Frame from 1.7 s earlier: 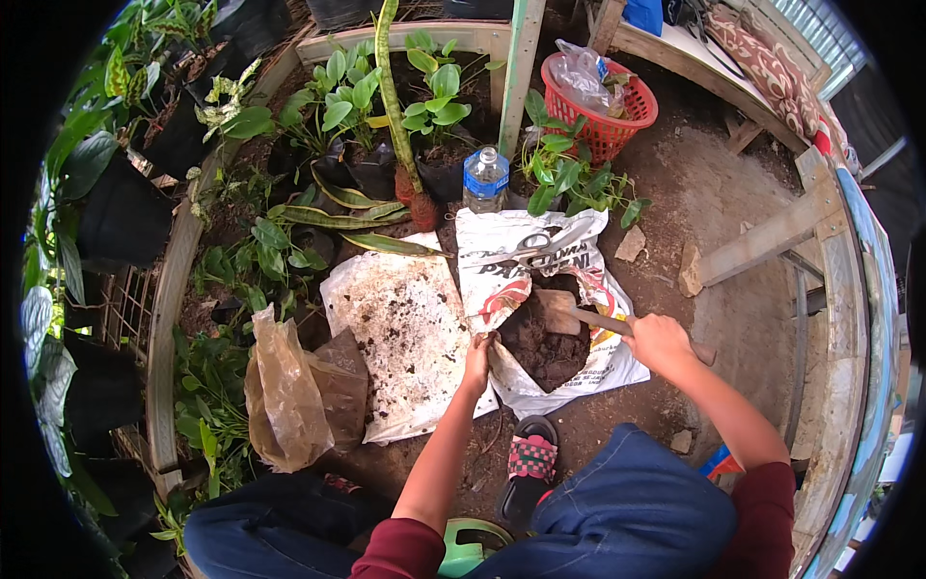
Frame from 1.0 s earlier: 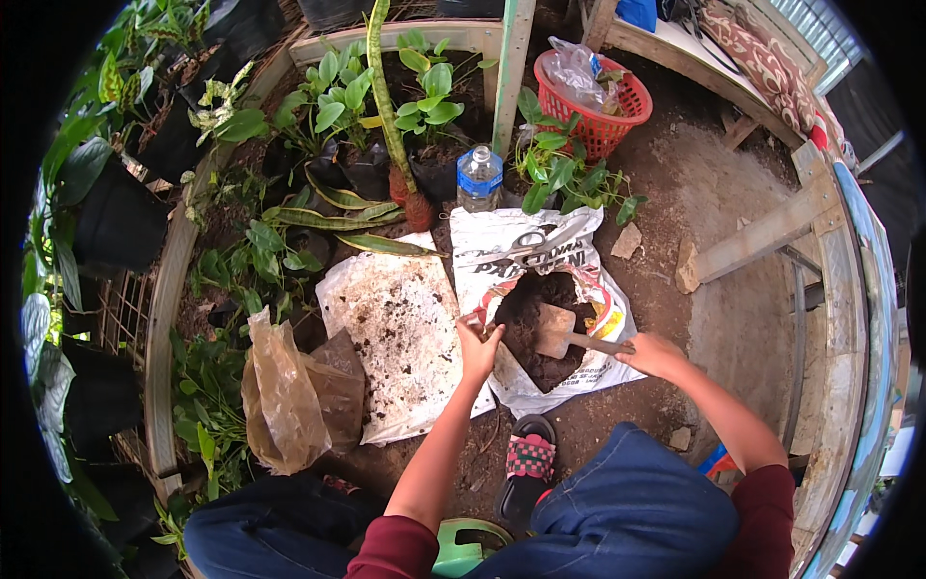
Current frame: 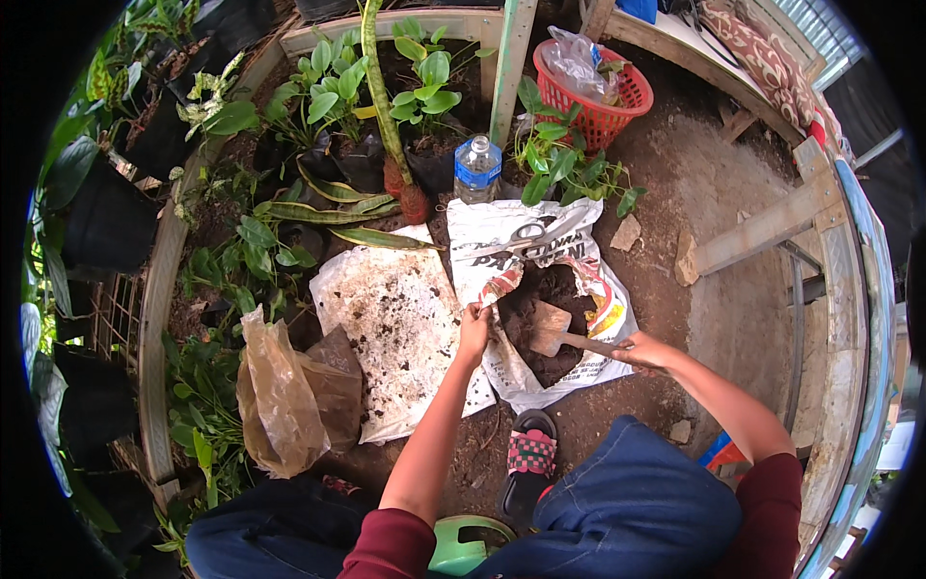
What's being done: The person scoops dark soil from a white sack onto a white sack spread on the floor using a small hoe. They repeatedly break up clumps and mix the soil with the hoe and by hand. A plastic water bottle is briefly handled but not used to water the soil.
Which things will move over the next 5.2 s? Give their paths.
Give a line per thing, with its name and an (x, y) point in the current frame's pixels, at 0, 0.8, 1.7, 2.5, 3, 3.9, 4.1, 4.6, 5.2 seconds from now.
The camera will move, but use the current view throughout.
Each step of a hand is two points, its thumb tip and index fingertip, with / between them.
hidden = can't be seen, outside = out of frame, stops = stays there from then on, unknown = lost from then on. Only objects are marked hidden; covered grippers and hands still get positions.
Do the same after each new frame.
small wooden-handled hoe: (572, 339) (572, 312) (549, 325) (567, 319) (564, 339) (572, 311) (534, 300) (443, 300) (323, 329)
clump of dark soil: hidden hidden hidden (517, 314) (516, 314) (525, 285) (478, 282) (410, 326) (312, 361)
left hand: (488, 308)/(488, 306) (475, 309)/(476, 310) (486, 309)/(474, 306) (493, 326)/(492, 324) (498, 325)/(493, 321) (480, 328)/(478, 331) (458, 331)/(465, 328) (378, 333)/(407, 333) (379, 338)/(379, 333)
right hand: (613, 358)/(618, 355) (616, 348)/(624, 334) (586, 348)/(588, 346) (613, 345)/(618, 332) (603, 364)/(609, 351) (618, 342)/(616, 332) (586, 332)/(587, 317) (487, 304)/(487, 290) (260, 264)/(279, 262)

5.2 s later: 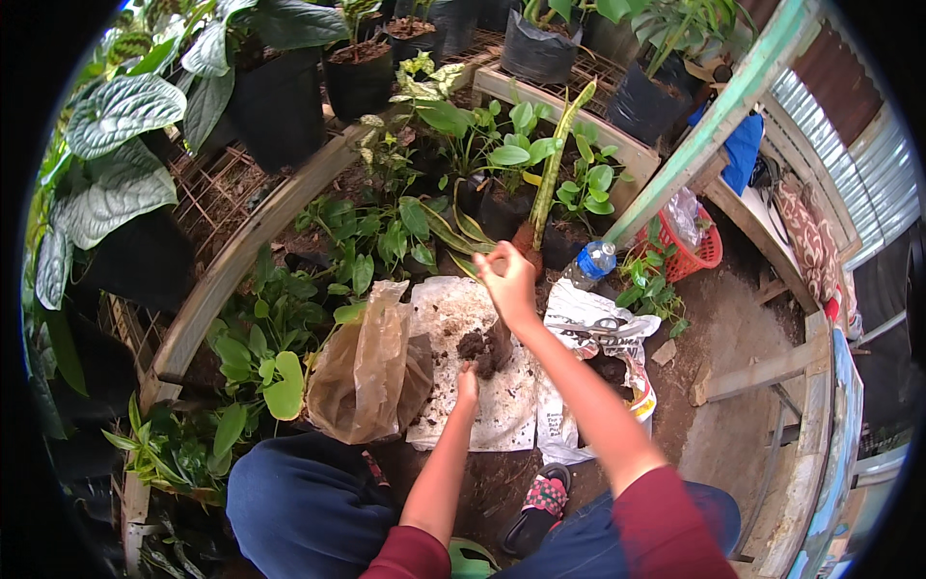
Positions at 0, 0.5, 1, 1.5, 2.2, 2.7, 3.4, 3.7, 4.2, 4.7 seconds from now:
small wooden-handled hoe: (501, 330) (510, 338) (508, 335) (514, 328) (520, 316) (521, 316) (521, 316) (518, 316) (506, 321) (495, 305)
clump of dark soil: (475, 349) (483, 350) (486, 353) (493, 345) (498, 335) (507, 334) (503, 333) (502, 333) (500, 333) (495, 336)
left hand: (470, 363)/(465, 360) (494, 374)/(490, 369) (492, 422)/(460, 387) stops
right hand: (477, 257)/(490, 265) (520, 283)/(527, 305) (516, 282)/(525, 300) (524, 272)/(529, 290) (539, 260)/(543, 278) (522, 257)/(530, 271) (525, 256)/(533, 269) (522, 258)/(530, 271) (505, 268)/(512, 281) (500, 267)/(509, 284)

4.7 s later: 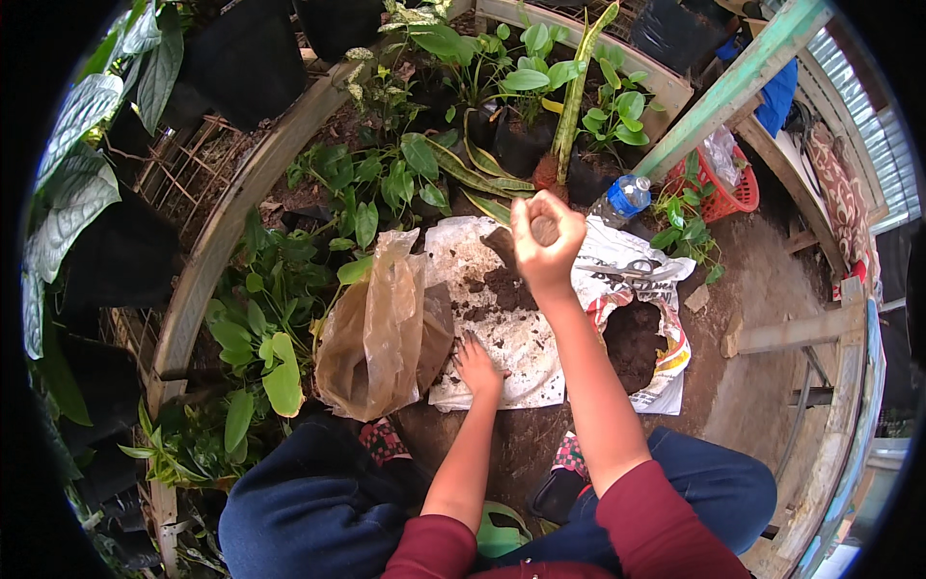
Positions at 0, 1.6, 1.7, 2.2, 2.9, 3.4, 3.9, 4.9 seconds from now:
small wooden-handled hoe: (508, 250) (514, 293) (513, 296) (533, 264) (491, 248) (510, 254) (525, 264) (545, 284)
clump of dark soil: (509, 291) (503, 306) (500, 311) (519, 291) (514, 298) (514, 294) (526, 296) (524, 304)
right hand: (511, 201)/(524, 222) (525, 233)/(533, 251) (526, 241)/(534, 259) (535, 213)/(548, 234) (491, 211)/(507, 222) (560, 190)/(567, 209) (556, 199)/(558, 220) (593, 224)/(593, 248)

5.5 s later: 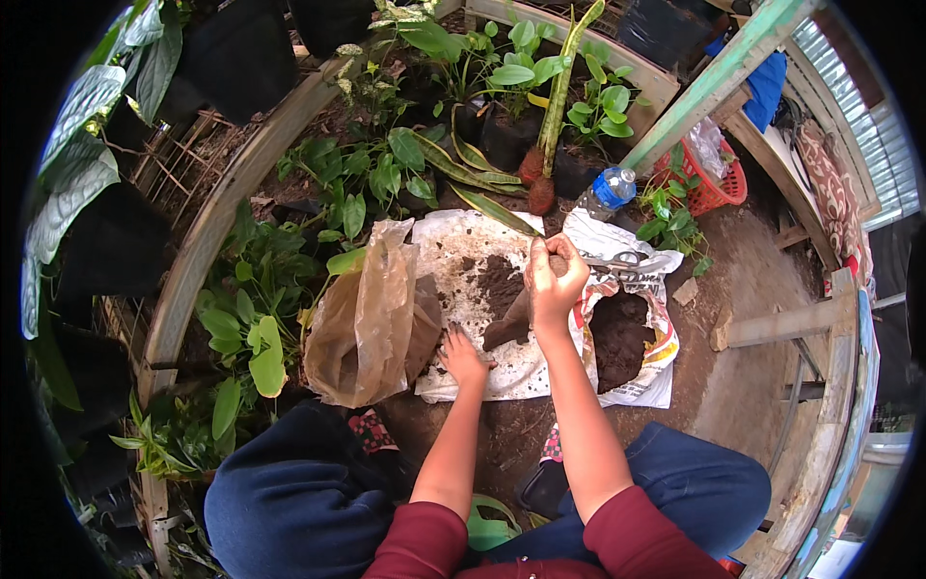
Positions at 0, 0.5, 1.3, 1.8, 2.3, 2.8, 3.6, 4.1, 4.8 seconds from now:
small wooden-handled hoe: (521, 310) (507, 263) (512, 271) (534, 277) (526, 267) (516, 252) (508, 248) (505, 232) (500, 257)
right hand: (536, 240)/(536, 256) (531, 214)/(532, 230) (554, 214)/(555, 234) (576, 210)/(576, 230) (558, 205)/(558, 225) (568, 189)/(569, 213) (540, 177)/(545, 197) (529, 179)/(537, 196) (514, 194)/(521, 215)

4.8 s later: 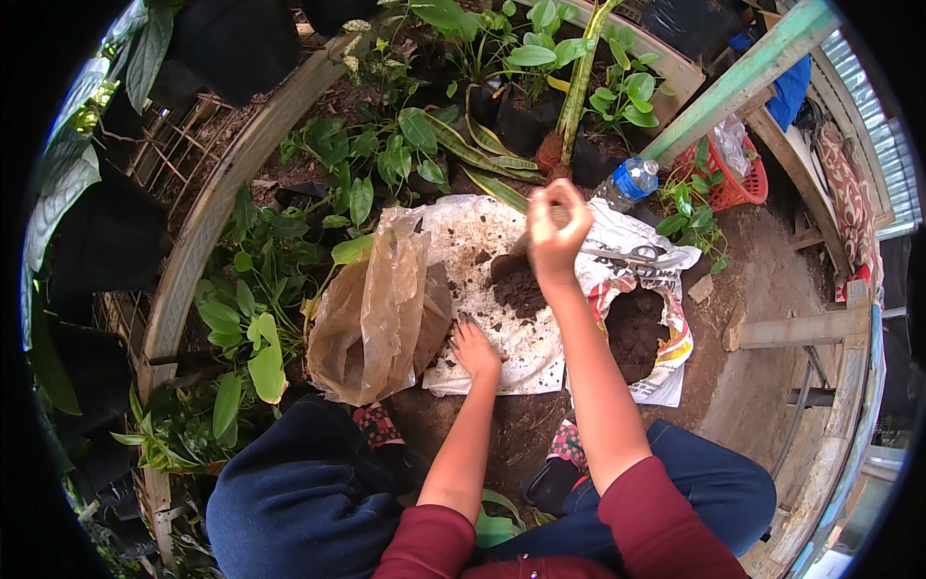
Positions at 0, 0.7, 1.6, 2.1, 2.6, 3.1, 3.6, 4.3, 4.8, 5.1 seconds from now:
small wooden-handled hoe: (519, 252) (531, 252) (553, 260) (555, 264) (560, 282) (550, 260) (540, 255) (538, 244) (556, 253) (564, 271)
clump of dark soil: (519, 291) (519, 289) (525, 289) (532, 292) (531, 291) (524, 295) (525, 293) (518, 291) (533, 294) (538, 295)
right hand: (536, 184)/(544, 208) (566, 187)/(570, 209) (614, 201)/(614, 226) (588, 194)/(593, 215) (610, 216)/(613, 234) (605, 203)/(606, 223) (577, 183)/(583, 206) (585, 186)/(590, 208) (596, 181)/(602, 204) (588, 187)/(591, 205)

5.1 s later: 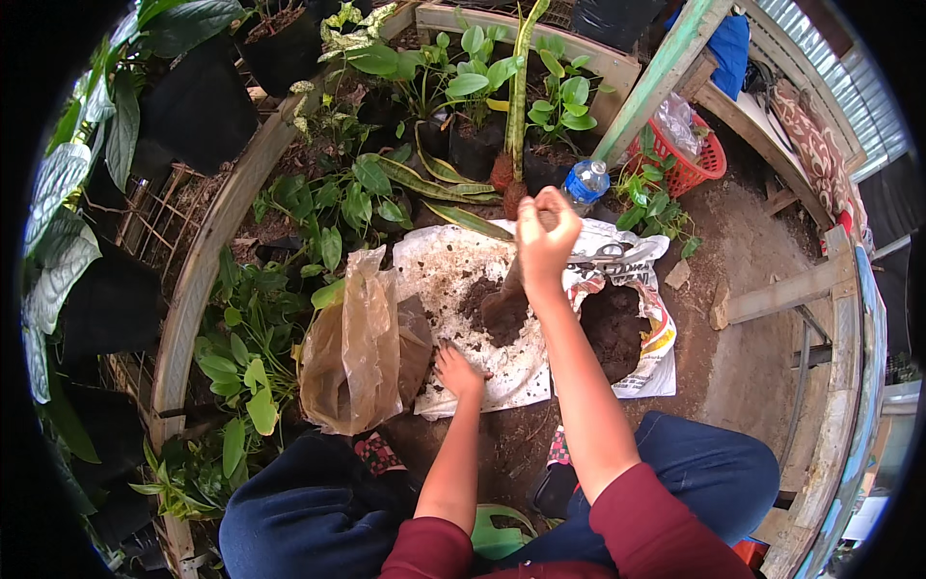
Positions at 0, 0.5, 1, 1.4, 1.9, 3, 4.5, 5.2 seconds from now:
small wooden-handled hoe: (512, 284) (506, 284) (486, 261) (484, 267) (482, 271) (496, 283) (497, 274) (516, 272)
right hand: (522, 202)/(528, 217) (528, 222)/(534, 242) (506, 201)/(512, 218) (494, 200)/(502, 217) (489, 219)/(499, 235) (509, 232)/(515, 249) (552, 215)/(558, 236) (554, 216)/(559, 236)

